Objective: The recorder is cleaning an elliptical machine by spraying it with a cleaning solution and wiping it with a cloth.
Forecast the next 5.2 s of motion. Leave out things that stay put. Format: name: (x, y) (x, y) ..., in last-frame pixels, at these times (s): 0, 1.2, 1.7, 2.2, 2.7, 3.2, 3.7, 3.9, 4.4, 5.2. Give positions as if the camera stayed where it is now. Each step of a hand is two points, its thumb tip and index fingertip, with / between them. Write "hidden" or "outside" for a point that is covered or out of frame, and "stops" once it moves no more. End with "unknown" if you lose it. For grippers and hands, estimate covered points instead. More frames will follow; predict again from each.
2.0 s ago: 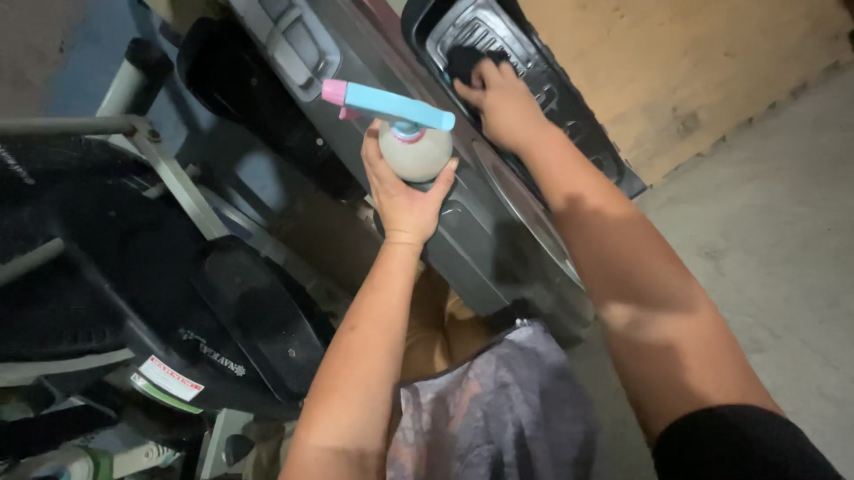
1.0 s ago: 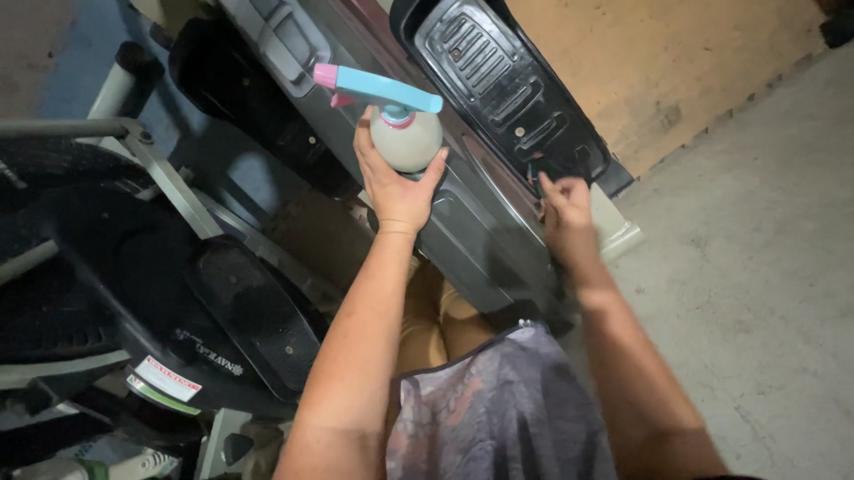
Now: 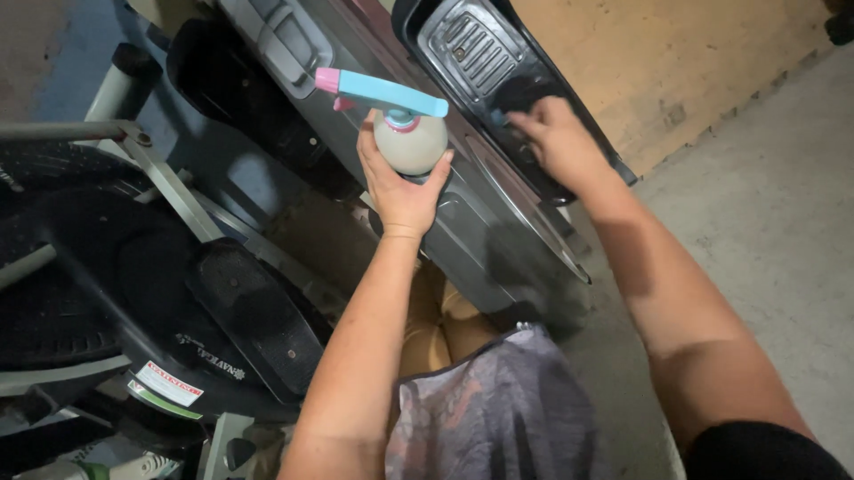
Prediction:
white spray bottle with blue and pink trigger head: (407, 132) (407, 135) (412, 135) (412, 137) (407, 137) (395, 145) (394, 264) (440, 291) (452, 370) (504, 432)
dark cleaning cloth: (518, 101) outside (548, 28) (564, 61) (578, 90) (451, 88) (497, 175) (584, 255) (529, 242) (548, 367)
left hand: (450, 159)/(368, 117) (447, 159)/(366, 119) (449, 160)/(366, 120) (448, 162)/(367, 122) (450, 161)/(369, 121) (440, 166)/(359, 133) (444, 274)/(391, 238) (477, 307)/(424, 264) (484, 388)/(432, 332) (486, 467)/(487, 411)
right hand: (525, 144)/(506, 122) (513, 7)/outside (400, 25)/(397, 21) outside (569, 131)/(577, 98) (466, 108)/(448, 93) (511, 194)/(498, 188) (585, 273)/(569, 258) (522, 285)/(521, 252) (582, 395)/(553, 348)

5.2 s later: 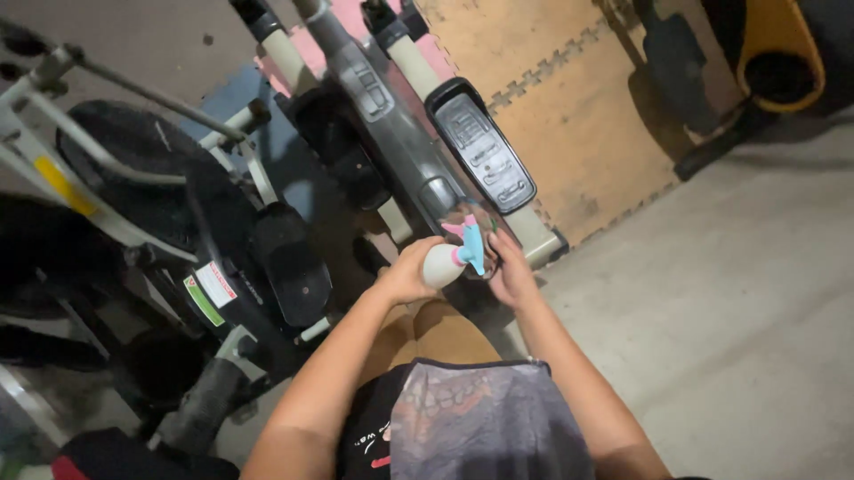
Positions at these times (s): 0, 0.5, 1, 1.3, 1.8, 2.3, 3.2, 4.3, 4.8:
white spray bottle with blue and pink trigger head: (450, 261) (411, 238) (331, 210) (295, 197) (314, 190) (371, 165) (358, 142) (335, 185) (353, 178)
dark cleaning cloth: (476, 229) (413, 186) (336, 176) (390, 190) (430, 180) (444, 158) (343, 65) (389, 116) (467, 197)
left hand: (437, 293)/(443, 241) (403, 274)/(418, 224) (357, 226)/(331, 180) (313, 211)/(293, 158) (328, 206)/(318, 154) (381, 181)/(371, 138) (372, 149)/(354, 122) (350, 196)/(333, 163) (370, 191)/(355, 149)
right hand: (491, 239)/(481, 225) (413, 208)/(420, 181) (328, 197)/(338, 168) (402, 173)/(400, 174) (427, 191)/(440, 161) (441, 162)/(452, 158) (342, 62)/(344, 63) (376, 151)/(366, 124) (451, 215)/(466, 189)

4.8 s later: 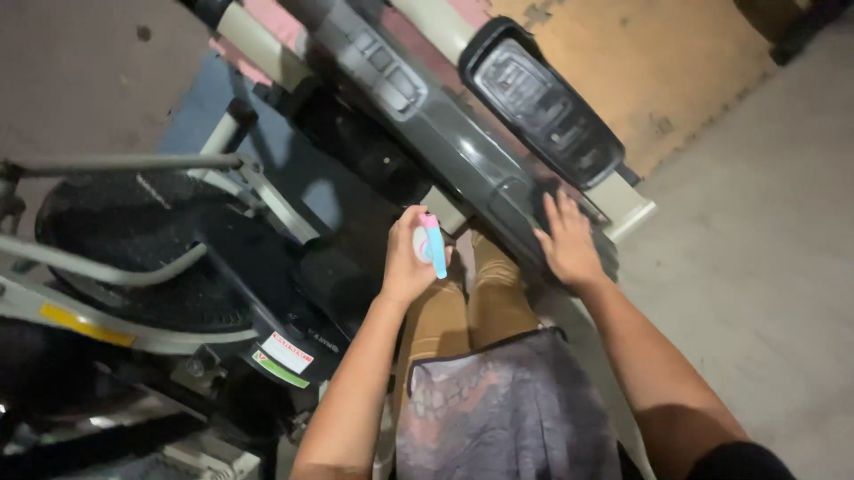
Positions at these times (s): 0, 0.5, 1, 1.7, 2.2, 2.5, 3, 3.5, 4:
white spray bottle with blue and pink trigger head: (427, 244) (475, 281) (568, 326) (572, 360) (522, 335) (513, 312) (481, 323) (420, 322) (377, 314)
dark cleaning cloth: (554, 207) (564, 214) (608, 257) (620, 311) (571, 297) (587, 280) (549, 281) (454, 264) (396, 271)
left hand: (449, 252)/(421, 208) (485, 290)/(479, 244) (578, 333)/(586, 292) (582, 377)/(581, 327) (524, 359)/(527, 302) (519, 338)/(538, 276) (495, 348)/(507, 277) (442, 337)/(421, 272) (403, 331)/(374, 271)
right hand: (537, 232)/(551, 196) (546, 239)/(559, 207) (594, 282)/(605, 253) (657, 310)/(616, 303) (620, 295)/(574, 281) (626, 293)/(593, 270) (585, 294)/(545, 270) (491, 266)/(458, 255) (429, 274)/(382, 256)

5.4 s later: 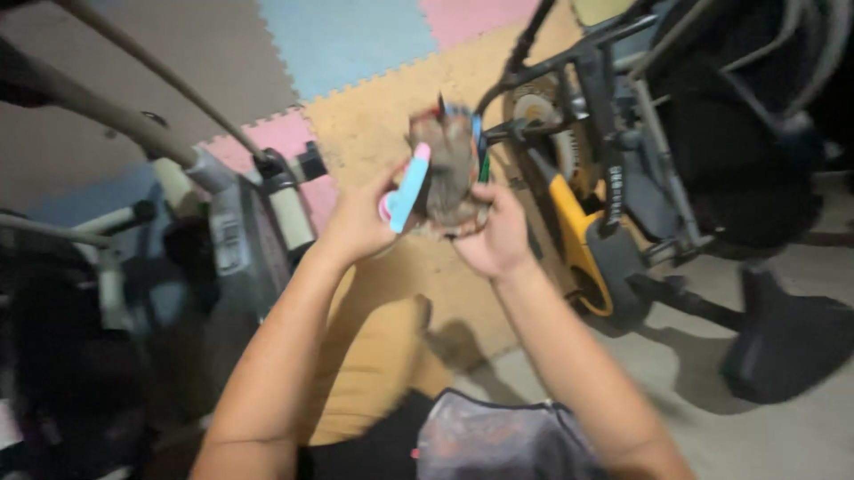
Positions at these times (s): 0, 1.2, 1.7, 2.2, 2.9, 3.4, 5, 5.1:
white spray bottle with blue and pink trigger head: (402, 200) (141, 85) (69, 163) outside outside outside outside outside
dark cleaning cloth: (448, 169) (145, 2) outside outside outside outside outside outside
left hand: (418, 213)/(409, 160) (148, 64)/(102, 33) (61, 146)/outside outside outside outside outside outside
right hand: (479, 184)/(441, 156) outside outside outside outside outside outside outside

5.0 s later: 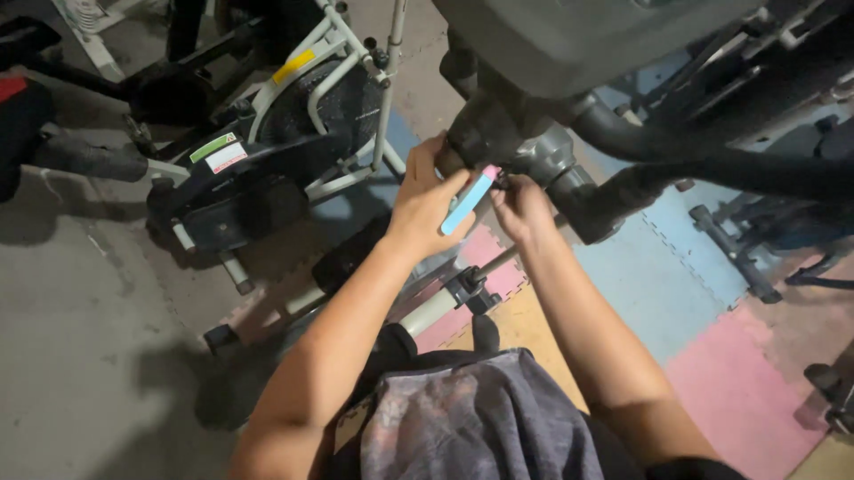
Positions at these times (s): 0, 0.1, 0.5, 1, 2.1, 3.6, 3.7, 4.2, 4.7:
dark cleaning cloth: (506, 180) (510, 173) (505, 195) (495, 193) (555, 155) (560, 166) (564, 181) (606, 248) (621, 212)
right hand: (515, 177)/(507, 168) (510, 169)/(498, 165) (494, 186)/(495, 170) (514, 196)/(508, 184) (511, 184)/(539, 131) (546, 203)/(574, 158) (559, 210)/(563, 173) (591, 280)/(597, 244) (567, 205)/(660, 198)

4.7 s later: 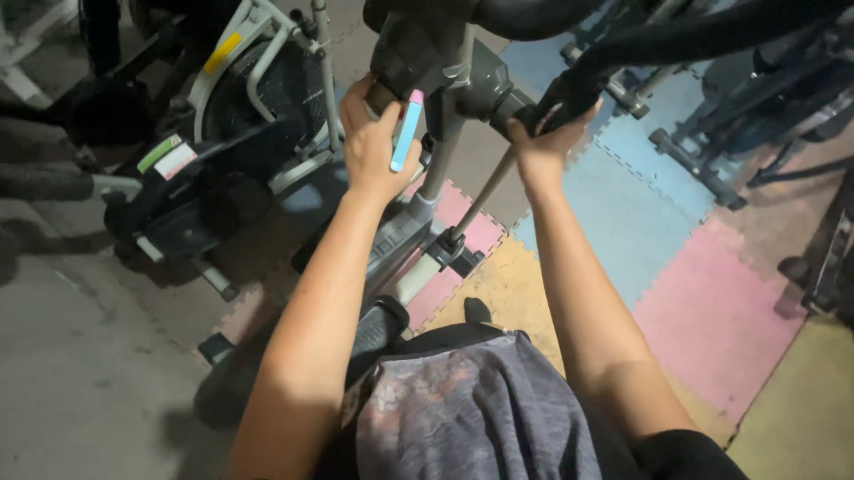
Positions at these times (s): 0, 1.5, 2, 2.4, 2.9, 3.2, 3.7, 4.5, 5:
white spray bottle with blue and pink trigger head: (404, 137) (417, 156) (516, 189) (520, 171) (519, 155) (532, 131) (598, 132) (597, 135) (608, 128)
dark cleaning cloth: (560, 117) (575, 108) (849, 13) (734, 29) (626, 57) (750, 21) outside outside outside
left hand: (408, 137)/(405, 110) (433, 147)/(415, 121) (531, 190)/(541, 167) (521, 175)/(535, 153) (519, 162)/(530, 136) (544, 142)/(550, 117) (629, 131)/(653, 106) (635, 124)/(663, 88) (637, 126)/(657, 103)
right hand: (510, 123)/(592, 93) (570, 141)/(589, 96) (724, 72)/outside (656, 46)/(672, 16) (591, 95)/(570, 69) (787, 66)/(697, 23) outside (709, 70)/outside outside

